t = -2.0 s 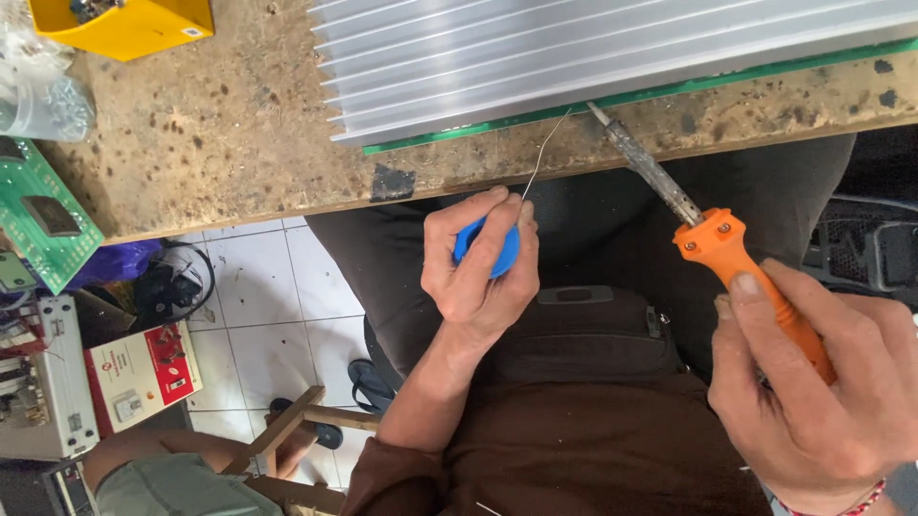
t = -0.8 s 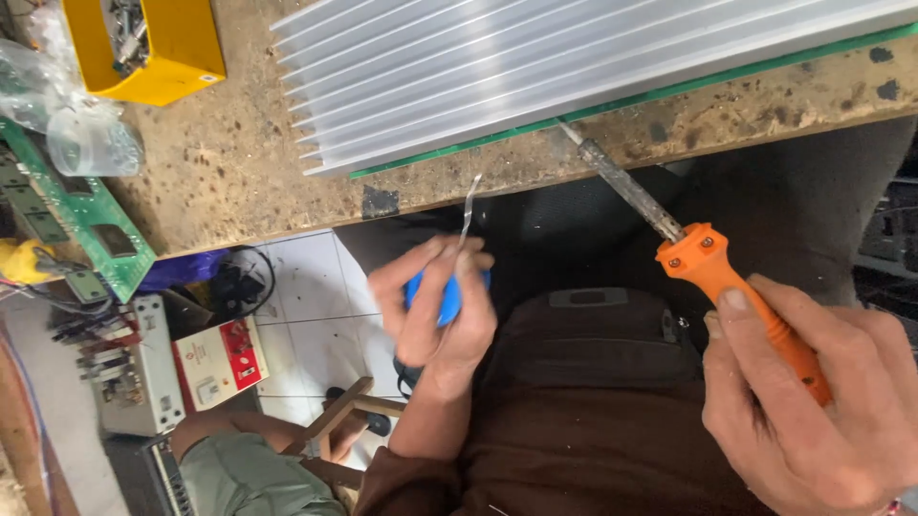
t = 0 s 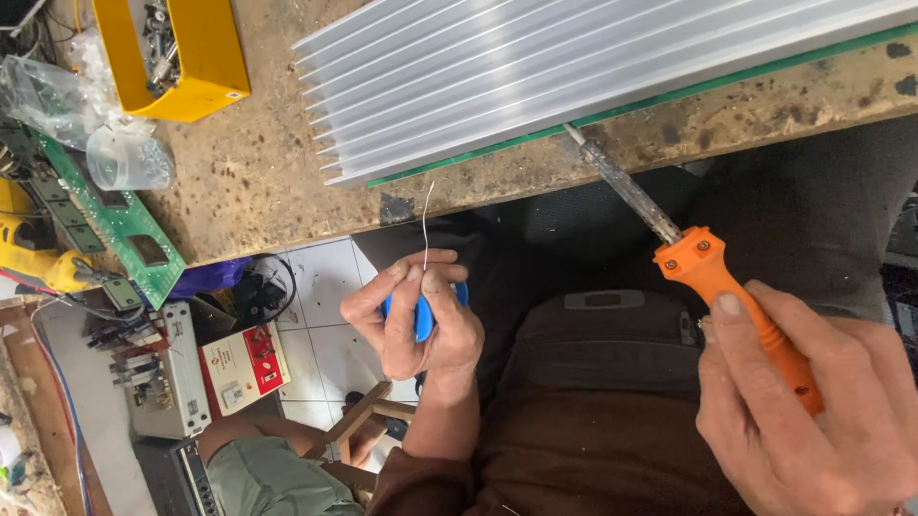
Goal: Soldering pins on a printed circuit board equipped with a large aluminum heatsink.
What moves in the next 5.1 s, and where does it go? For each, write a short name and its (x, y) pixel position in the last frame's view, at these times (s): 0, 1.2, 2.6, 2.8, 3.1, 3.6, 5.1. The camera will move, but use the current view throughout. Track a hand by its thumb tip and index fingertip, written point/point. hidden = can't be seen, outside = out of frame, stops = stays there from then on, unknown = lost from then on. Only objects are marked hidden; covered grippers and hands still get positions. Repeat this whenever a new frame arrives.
soldering iron with orange handle: (691, 258) (706, 283) (802, 274) (811, 276) (792, 257) (786, 243) (794, 241)
blue spool of solder wire: (422, 305) (483, 269) (532, 254) (541, 251) (537, 253) (530, 253) (542, 249)
left hand: (424, 274)/(429, 273) (521, 238)/(512, 236) (572, 213)/(565, 215) (580, 211)/(573, 212) (576, 210)/(570, 211) (570, 210)/(562, 208) (583, 203)/(577, 204)
right hand: (730, 312)/(719, 302) (717, 354)/(726, 328) (816, 333)/(850, 269) (823, 323)/(860, 265) (814, 312)/(849, 248) (807, 296)/(845, 233) (814, 285)/(848, 242)

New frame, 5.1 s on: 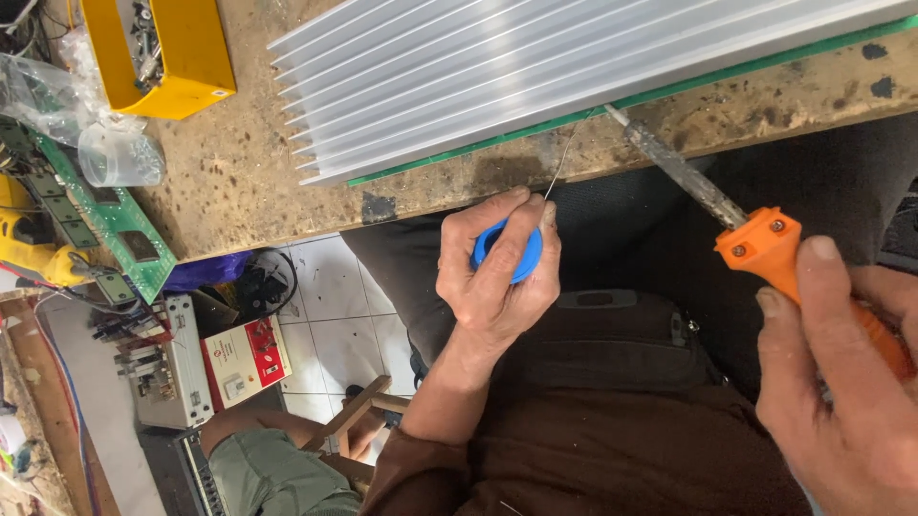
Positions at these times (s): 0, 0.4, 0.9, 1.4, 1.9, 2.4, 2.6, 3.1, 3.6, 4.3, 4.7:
soldering iron with orange handle: (760, 242) (757, 245) (739, 255) (741, 255) (739, 252) (741, 253) (756, 258) (746, 250) (739, 252) (762, 267) (758, 263)
right hand: (780, 287)/(811, 245) (771, 296)/(800, 252) (769, 347)/(764, 312) (775, 356)/(766, 320) (787, 348)/(764, 318) (772, 343)/(768, 313) (800, 340)/(779, 313) (787, 331)/(770, 306) (780, 334)/(763, 308) (797, 328)/(789, 322) (789, 326)/(793, 310)

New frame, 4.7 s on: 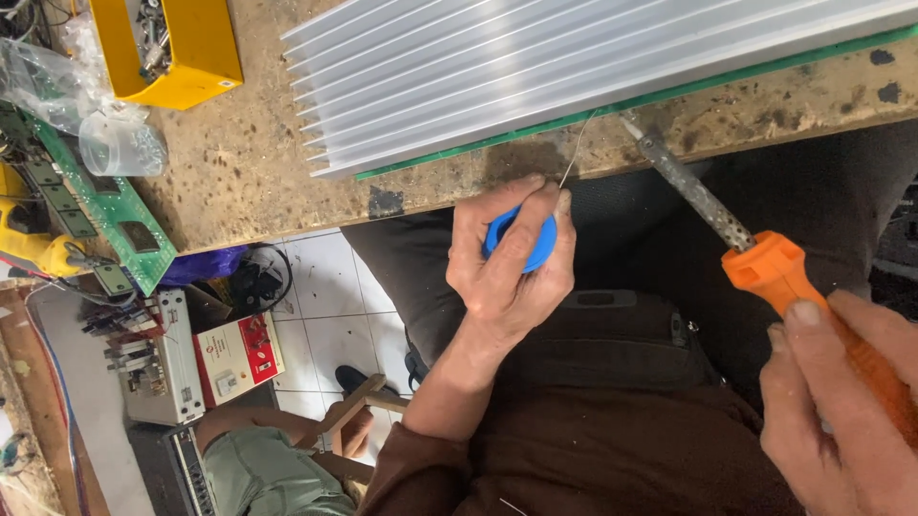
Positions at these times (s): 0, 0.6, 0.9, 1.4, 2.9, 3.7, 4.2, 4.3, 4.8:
soldering iron with orange handle: (763, 264) (754, 249) (748, 251) (738, 259) (793, 262) (765, 243) (756, 248) (755, 249) (780, 268)
blue spool of solder wire: (521, 238) (526, 232) (529, 229) (529, 228) (577, 234) (544, 233) (510, 248) stops
left hand: (563, 193)/(556, 193) (569, 187)/(561, 189) (570, 187)/(565, 188) (570, 184)/(566, 186) (611, 194)/(609, 194) (581, 193)/(579, 193) (546, 204)/(542, 207) stops
right hand: (792, 326)/(798, 310) (791, 300)/(785, 295) (775, 308)/(777, 304) (754, 343)/(771, 317) (823, 337)/(839, 303) (794, 336)/(812, 289) (782, 332)/(795, 298) (778, 343)/(797, 297) (808, 338)/(824, 322)

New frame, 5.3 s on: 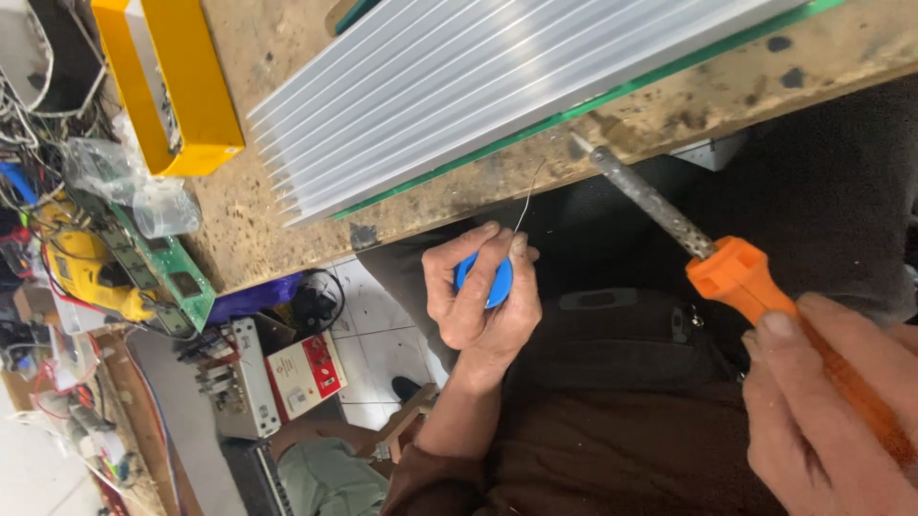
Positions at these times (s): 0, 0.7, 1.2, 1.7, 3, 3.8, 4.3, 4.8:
soldering iron with orange handle: (729, 269) (740, 306) (848, 277) (880, 249) (810, 252) (801, 258) (833, 262) (847, 243)
blue spool of solder wire: (483, 278) (562, 255) (580, 245) (561, 235) (569, 222) (570, 220) (554, 236) (542, 240)
left hand: (518, 239)/(516, 243) (594, 211)/(593, 220) (624, 197)/(627, 198) (612, 185)/(602, 189) (618, 174)/(610, 175) (617, 171)/(615, 172) (605, 190)/(594, 189) (592, 195)/(583, 193)
right hand: (768, 333)/(773, 324) (725, 286)/(734, 282) (843, 251)/(850, 251) (912, 339)/(909, 336) (826, 320)/(852, 301) (823, 326)/(840, 303) (861, 319)/(888, 311) (886, 321)/outside

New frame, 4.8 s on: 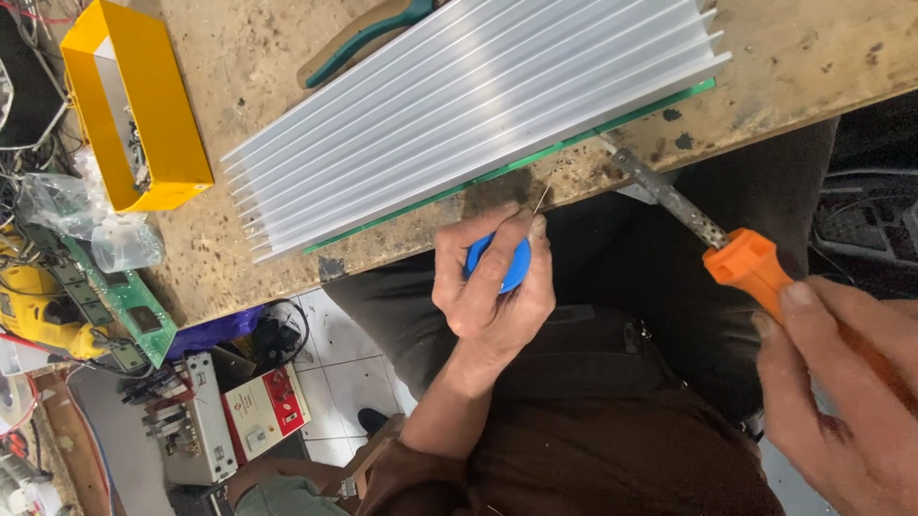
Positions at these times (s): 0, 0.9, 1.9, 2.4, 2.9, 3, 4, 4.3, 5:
soldering iron with orange handle: (740, 259) (744, 246) (743, 246) (762, 265) (741, 256) (745, 253) (768, 258) (774, 259) (773, 244)
blue spool of solder wire: (498, 261) (502, 258) (513, 255) (514, 256) (524, 249) (524, 250) (535, 250) (541, 244) (556, 240)
left hand: (539, 221)/(531, 220) (541, 220)/(532, 219) (553, 217)/(549, 216) (551, 218)/(547, 215) (562, 209)/(560, 209) (561, 207)/(559, 207) (572, 207)/(572, 208) (581, 200)/(577, 202) (595, 196)/(591, 195)
right hand: (774, 322)/(791, 294) (790, 307)/(795, 277) (778, 322)/(797, 277) (806, 338)/(807, 325) (774, 319)/(795, 292) (779, 309)/(787, 315) unknown

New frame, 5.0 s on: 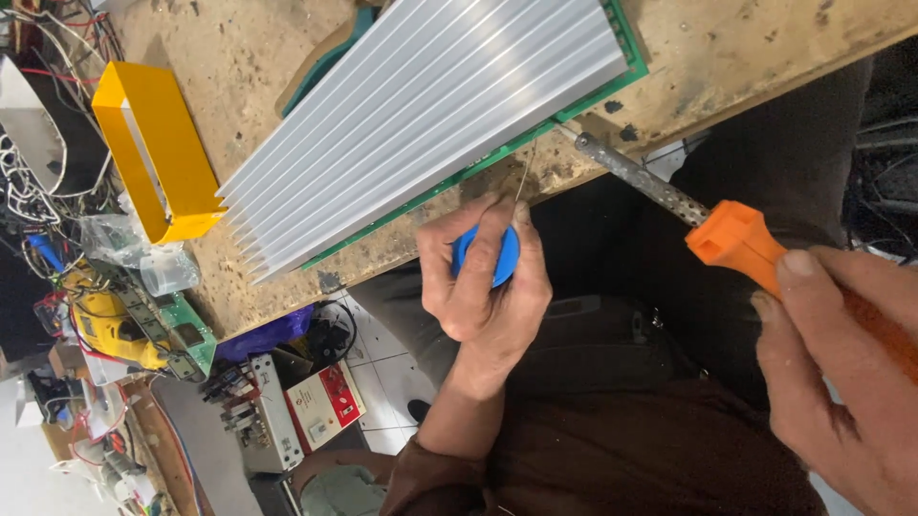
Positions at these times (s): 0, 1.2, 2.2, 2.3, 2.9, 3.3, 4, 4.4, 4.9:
soldering iron with orange handle: (727, 235) (703, 237) (710, 240) (722, 244) (829, 245) (809, 229) (788, 220) (790, 221) (782, 226)
blue spool of solder wire: (485, 254) (480, 252) (479, 255) (483, 260) (516, 242) (531, 233) (545, 220) stops
left hand: (520, 207)/(513, 207) (513, 202)/(507, 208) (511, 207)/(507, 210) (518, 212)/(509, 214) (550, 192)/(546, 200) (563, 183)/(563, 186) (585, 168)/(579, 174) stops
right hand: (776, 320)/(789, 255) (765, 314)/(753, 286) (767, 327)/(772, 289) (772, 321)/(782, 312) (849, 338)/(841, 332) (843, 341)/(857, 315) (845, 298)/(862, 256) (847, 300)/(862, 259) (822, 302)/(851, 275)

